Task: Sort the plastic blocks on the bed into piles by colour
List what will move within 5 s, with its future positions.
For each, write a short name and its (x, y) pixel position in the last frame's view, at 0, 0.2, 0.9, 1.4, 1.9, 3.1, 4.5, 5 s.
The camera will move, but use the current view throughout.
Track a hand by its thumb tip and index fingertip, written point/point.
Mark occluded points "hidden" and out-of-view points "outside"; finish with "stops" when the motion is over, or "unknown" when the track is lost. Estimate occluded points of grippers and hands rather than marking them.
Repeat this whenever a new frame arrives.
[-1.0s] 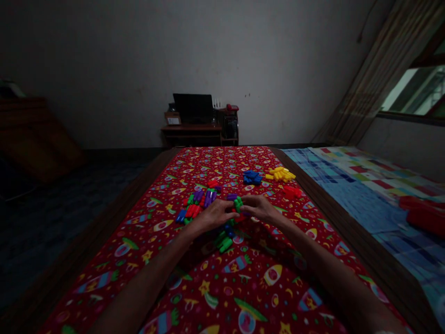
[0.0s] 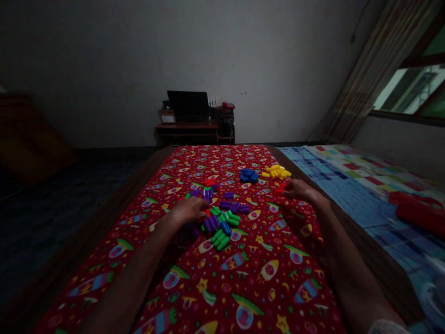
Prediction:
red plastic block: (280, 190) (289, 192) hidden hidden hidden hidden hidden hidden
red plastic block: (208, 212) (206, 209) (249, 195) (299, 193) hidden hidden hidden hidden
red plastic block: (189, 209) (189, 209) (189, 209) (198, 208) (238, 199) (299, 194) hidden hidden
red plastic block: hidden hidden hidden hidden hidden hidden (191, 202) (222, 199)
left hand: (204, 214)/(207, 211) (208, 214)/(206, 214) (229, 203)/(231, 193) (200, 212)/(194, 211) (234, 204)/(235, 195) (202, 204)/(201, 196) (192, 205)/(187, 205) (220, 200)/(214, 198)
right hand: (284, 194)/(290, 199) (296, 195)/(299, 200) (254, 193)/(252, 195) (303, 190)/(304, 194) (257, 190)/(254, 198) (298, 179)/(299, 184) (294, 181)/(295, 183) (237, 204)/(232, 198)

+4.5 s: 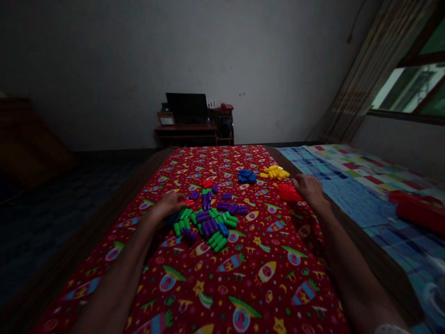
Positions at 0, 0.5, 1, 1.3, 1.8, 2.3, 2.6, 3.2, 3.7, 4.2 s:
red plastic block: (189, 203) (220, 201) (288, 188) hidden hidden hidden hidden hidden hidden hidden
red plastic block: (208, 184) (208, 184) (208, 184) (208, 184) (209, 181) (238, 204) (284, 174) hidden hidden hidden
left hand: (190, 206)/(185, 206) (217, 202)/(212, 200) (212, 190)/(213, 190) (201, 182)/(202, 180) (212, 184)/(210, 182) (239, 207)/(235, 200) (196, 193)/(197, 190) (180, 194)/(183, 192) (193, 191)/(196, 188) (221, 201)/(225, 198)
right hand: (292, 181)/(293, 183) (234, 205)/(229, 199) (289, 179)/(287, 175) (292, 181)/(291, 183) (286, 177)/(284, 180) (245, 210)/(237, 203) (282, 179)/(281, 174) (299, 182)/(295, 184) (296, 177)/(292, 177) (223, 206)/(218, 201)

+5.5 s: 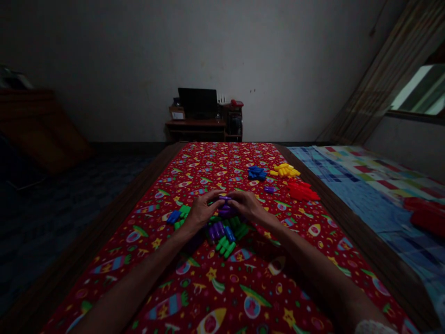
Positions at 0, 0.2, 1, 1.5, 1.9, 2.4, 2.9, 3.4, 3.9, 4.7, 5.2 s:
purple plastic block: (225, 199) (226, 199) (246, 190) (262, 191) hidden hidden hidden hidden hidden hidden hidden
purple plastic block: hidden hidden (219, 201) (220, 201) (248, 193) (266, 189) hidden hidden hidden hidden hidden
purple plastic block: hidden hidden (224, 214) (224, 214) (224, 209) (224, 203) (265, 187) hidden hidden hidden hidden
purple plastic block: hidden hidden (235, 209) (235, 209) (235, 209) (235, 209) (235, 209) (229, 209) (259, 195) hidden hidden
purple plastic block: hidden hidden (245, 217) (245, 217) (245, 217) (245, 217) (245, 217) (245, 217) (245, 217) (259, 193) hidden
purple plastic block: (216, 230) (216, 230) (216, 230) (216, 230) (216, 230) (216, 230) (216, 230) (216, 230) (216, 230) (222, 207) (261, 193)
left hand: (226, 201)/(226, 195) (223, 197)/(222, 195) (218, 201)/(222, 194) (219, 206)/(221, 199) (227, 214)/(228, 205) (227, 208)/(226, 202) (225, 208)/(227, 205) (232, 214)/(234, 211) (218, 215)/(220, 211) (220, 207)/(222, 206) (253, 193)/(256, 190)
right hand: (226, 205)/(220, 200) (234, 200)/(228, 198) (250, 192)/(249, 194) (260, 185)/(259, 186) (247, 198)/(243, 197) (270, 190)/(267, 191) (265, 190)/(263, 194) (259, 189)/(258, 192) (259, 196)/(258, 198) (261, 200)/(259, 197) (276, 196)/(269, 194)

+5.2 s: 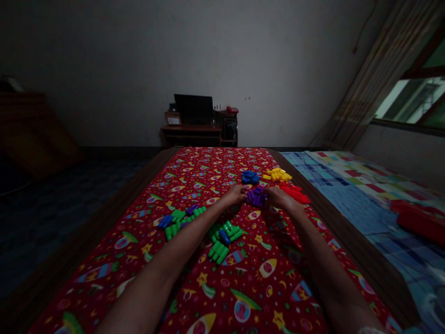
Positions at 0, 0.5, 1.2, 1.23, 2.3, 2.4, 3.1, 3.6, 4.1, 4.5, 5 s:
purple plastic block: (191, 211) (193, 209) (220, 208) (221, 208) (255, 193) hidden hidden hidden hidden hidden hidden
purple plastic block: hidden (187, 229) hidden hidden (194, 217) (203, 214) (261, 192) hidden hidden hidden hidden
purple plastic block: (185, 247) (185, 247) (185, 247) (185, 247) (185, 247) (185, 247) (188, 243) (224, 205) (256, 192) hidden hidden
blue plastic block: (165, 222) (165, 222) (165, 222) (165, 222) (165, 222) (165, 222) (165, 222) (165, 222) (166, 222) (169, 216) (193, 210)
left hand: (246, 197)/(249, 194) (201, 203)/(204, 200) (214, 212)/(215, 206) (216, 213)/(217, 206) (193, 224)/(196, 217) (201, 222)/(204, 213) (184, 252)/(190, 237) (223, 213)/(225, 199) (172, 215)/(172, 210) (170, 220)/(172, 217) (196, 214)/(197, 212)
right hand: (268, 199)/(262, 197) (256, 198)/(255, 201) (230, 208)/(226, 206) (232, 208)/(228, 209) (255, 186)/(257, 194) (237, 196)/(236, 202) (264, 189)/(262, 190) (228, 205)/(225, 207) (256, 185)/(250, 182) (250, 186)/(248, 188) (214, 211)/(209, 204)

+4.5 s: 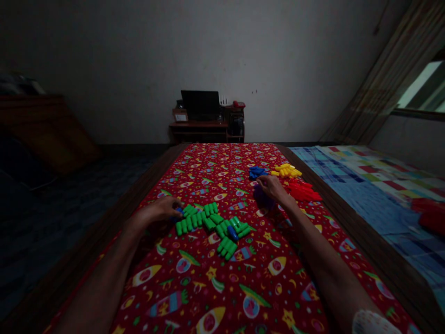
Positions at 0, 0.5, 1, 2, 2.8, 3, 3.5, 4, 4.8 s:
blue plastic block: (179, 211) (201, 205) (214, 197) (252, 169) hidden hidden hidden hidden hidden
blue plastic block: (232, 234) (232, 234) (232, 234) (231, 232) (234, 181) (260, 161) (261, 171) hidden hidden
green plastic block: hidden hidden hidden (241, 229) (241, 229) (241, 229) (241, 229) (241, 229) (286, 227)
left hand: (180, 215)/(181, 212) (205, 209)/(205, 208) (216, 198)/(211, 192) (228, 234)/(233, 232) (223, 212)/(224, 200) (221, 212)/(224, 206) (215, 204)/(219, 205) (198, 205)/(199, 197) (228, 247)/(233, 233)
right hand: (258, 182)/(256, 185) (222, 207)/(216, 200) (221, 206)/(221, 208) (254, 166)/(256, 171) (238, 178)/(235, 181) (261, 160)/(259, 160) (263, 163)/(265, 168) (242, 204)/(241, 202) (280, 229)/(274, 215)

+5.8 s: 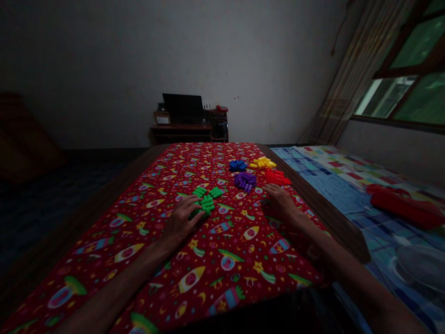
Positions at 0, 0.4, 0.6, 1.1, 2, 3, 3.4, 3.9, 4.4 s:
green plastic block: hidden hidden (204, 204) (227, 204) (272, 205) (272, 205) (272, 205) hidden hidden
green plastic block: hidden hidden hidden hidden (216, 205) (268, 197) (270, 202) stops
green plastic block: hidden hidden hidden hidden hidden (188, 205) (208, 218) (275, 208) (274, 210)
green plastic block: hidden hidden hidden (200, 217) (200, 217) (200, 217) (202, 217) (205, 216) (216, 226)
left hand: (203, 212)/(203, 212) (199, 208)/(198, 210) (194, 206)/(193, 210) (193, 209)/(196, 206) (191, 210)/(196, 207) (192, 204)/(192, 197) (205, 217)/(209, 206) (205, 223)/(207, 214) (216, 229)/(217, 220)
right hand: (267, 201)/(259, 197) (247, 201)/(244, 203) (207, 213)/(199, 208) (262, 207)/(254, 199) (220, 206)/(217, 204) (259, 187)/(258, 192) (217, 221)/(209, 218) (279, 204)/(278, 202) (225, 233)/(216, 229)

